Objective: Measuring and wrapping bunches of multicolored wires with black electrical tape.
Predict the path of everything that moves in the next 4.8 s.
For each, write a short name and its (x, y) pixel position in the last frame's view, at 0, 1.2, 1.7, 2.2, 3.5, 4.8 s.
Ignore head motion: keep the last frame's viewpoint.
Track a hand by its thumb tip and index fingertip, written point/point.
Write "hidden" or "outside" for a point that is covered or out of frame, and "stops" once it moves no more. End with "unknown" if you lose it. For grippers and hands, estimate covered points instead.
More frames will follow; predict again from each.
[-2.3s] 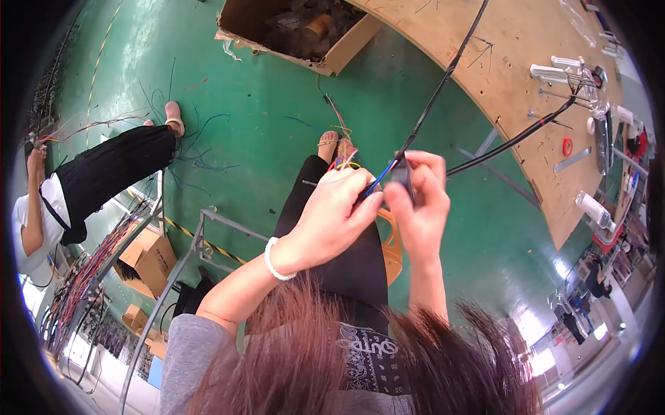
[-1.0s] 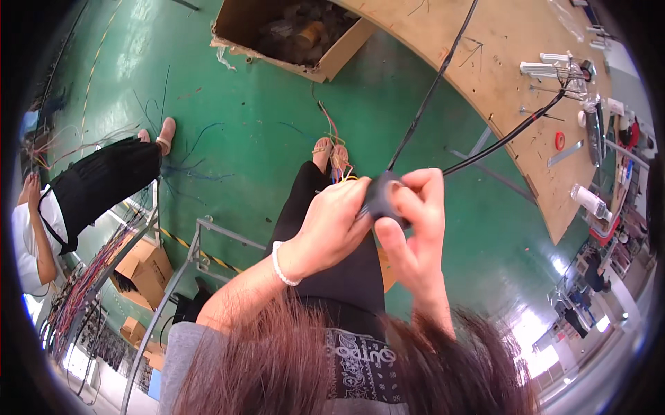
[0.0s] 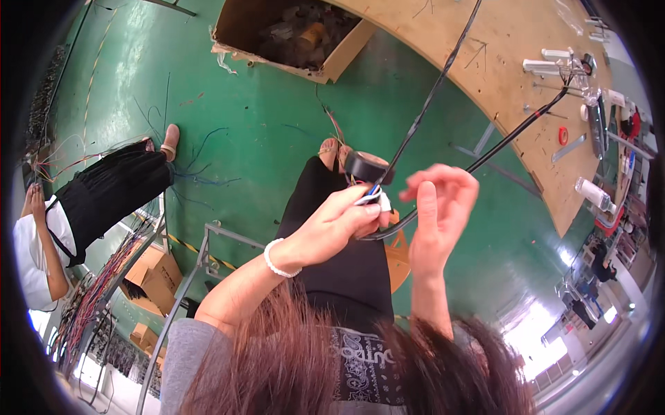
black electrical tape roll: (369, 167) (384, 170) (397, 176) (387, 172) (388, 171) (400, 194)
multicolored wire bundle with black wrapping: (375, 189) (395, 192) (406, 196) (394, 182) (391, 182) (386, 182)
left hand: (376, 212)/(386, 214) (385, 199)/(391, 196) (401, 206)/(405, 202) (392, 189)/(395, 208) (384, 193)/(388, 195) (386, 189)/(390, 206)
right hand: (415, 184)/(427, 171) (410, 225)/(414, 205) (462, 175)/(447, 161) (400, 181)/(401, 136) (408, 132)/(399, 138) (396, 204)/(402, 203)

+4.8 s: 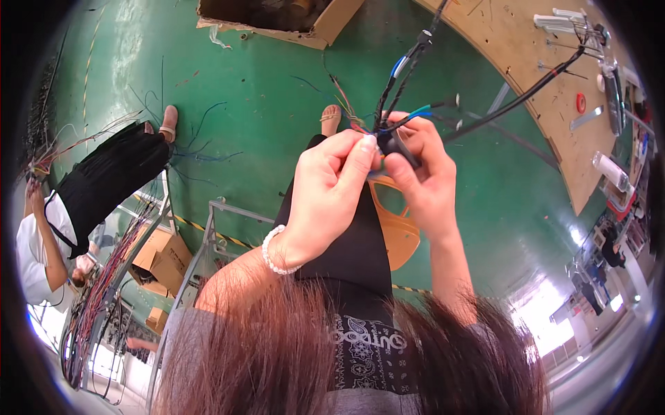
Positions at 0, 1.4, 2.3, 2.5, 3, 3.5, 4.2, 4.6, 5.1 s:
black electrical tape roll: (397, 148) (407, 188) (397, 189) (395, 179) (404, 178) (416, 136) (362, 82) (371, 100) (415, 150)
multicolored wire bundle with black wrapping: (378, 133) (399, 151) (406, 140) (390, 117) (402, 109) (392, 132) (389, 136) (394, 129) (405, 143)
left hand: (377, 141)/(384, 163) (379, 174)/(385, 154) (411, 133)/(399, 115) (396, 125)/(382, 108) (404, 116)/(406, 96) (388, 139)/(380, 127) (396, 147)/(384, 130) (386, 144)/(389, 116) (400, 154)/(404, 122)
right hand: (391, 161)/(401, 161) (402, 213)/(411, 201) (418, 202)/(412, 187) (418, 185)/(418, 178) (405, 185)/(424, 176) (394, 172)/(426, 134) (356, 77)/(408, 53) (439, 127)/(436, 127) (448, 150)/(426, 103)

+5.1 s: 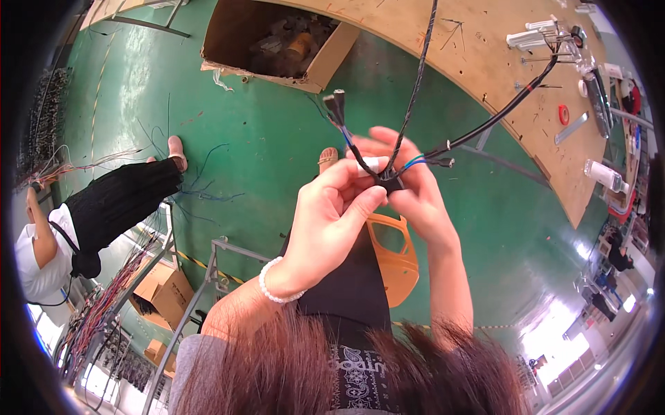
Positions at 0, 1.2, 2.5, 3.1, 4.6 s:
black electrical tape roll: (390, 184) (334, 145) (365, 155) (370, 158) (357, 185)
multicolored wire bundle with black wrapping: (381, 178) (357, 167) (380, 179) (385, 185) (386, 172)
left hand: (377, 188)/(380, 160) (355, 183)/(339, 170) (371, 205)/(387, 202) (368, 208)/(393, 215) (367, 221)/(367, 217)
right hand: (416, 181)/(400, 141) (390, 180)/(385, 137) (397, 105)/(379, 114) (405, 102)/(387, 108) (418, 150)/(415, 134)

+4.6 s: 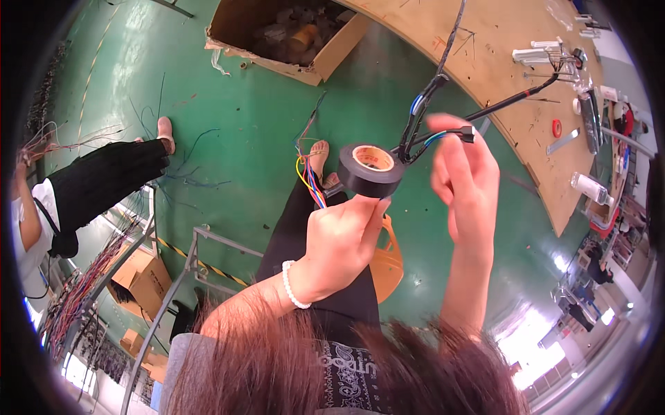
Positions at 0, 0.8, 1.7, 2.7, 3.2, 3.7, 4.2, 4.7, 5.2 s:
black electrical tape roll: (370, 170) (360, 158) (370, 166) (364, 157) (373, 202) (377, 179) (356, 181) (366, 198) (361, 197)
multicolored wire bundle with black wrapping: (403, 158) (389, 170) (390, 173) (383, 176) (390, 165) (385, 189) (385, 196) (383, 202) (391, 193)
left hand: (377, 206)/(378, 202) (369, 189)/(383, 213) (381, 207)/(377, 204) (358, 214)/(368, 236) (368, 227)/(362, 220) (370, 225)/(368, 236) (379, 235)/(378, 241) (377, 234)/(379, 246) (382, 239)/(383, 243)
right hand: (441, 138)/(435, 124) (432, 128)/(406, 119) (421, 177)/(414, 176) (418, 155)/(383, 137) (387, 219)/(386, 192) (398, 187)/(371, 181) (392, 180)/(369, 159) (406, 192)/(363, 183) (381, 201)/(367, 184)

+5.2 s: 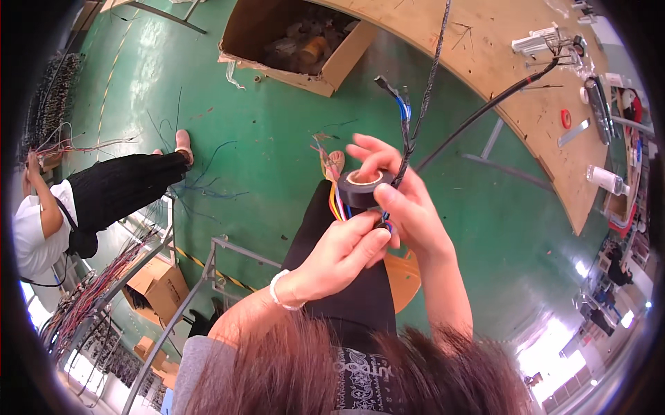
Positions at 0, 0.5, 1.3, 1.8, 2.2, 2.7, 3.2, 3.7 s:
black electrical tape roll: (365, 188) (359, 195) (357, 191) (340, 186) (361, 214) (384, 245) (348, 192) (374, 233)
multicolored wire bundle with black wrapping: (396, 185) (395, 189) (388, 196) (365, 201) (388, 208) (382, 209) (378, 205) (372, 210)
left hand: (388, 231)/(390, 237) (383, 237)/(381, 223) (372, 231)/(376, 209) (356, 220)/(338, 191) (382, 228)/(385, 198) (369, 231)/(374, 212) (368, 215)/(366, 236) (362, 222)/(351, 244)
right hand: (383, 189)/(371, 176) (381, 211)/(394, 184) (390, 222)/(403, 188) (364, 231)/(366, 214) (418, 215)/(451, 193) (370, 265)/(387, 247) (407, 223)/(387, 228) (365, 249)/(384, 233)

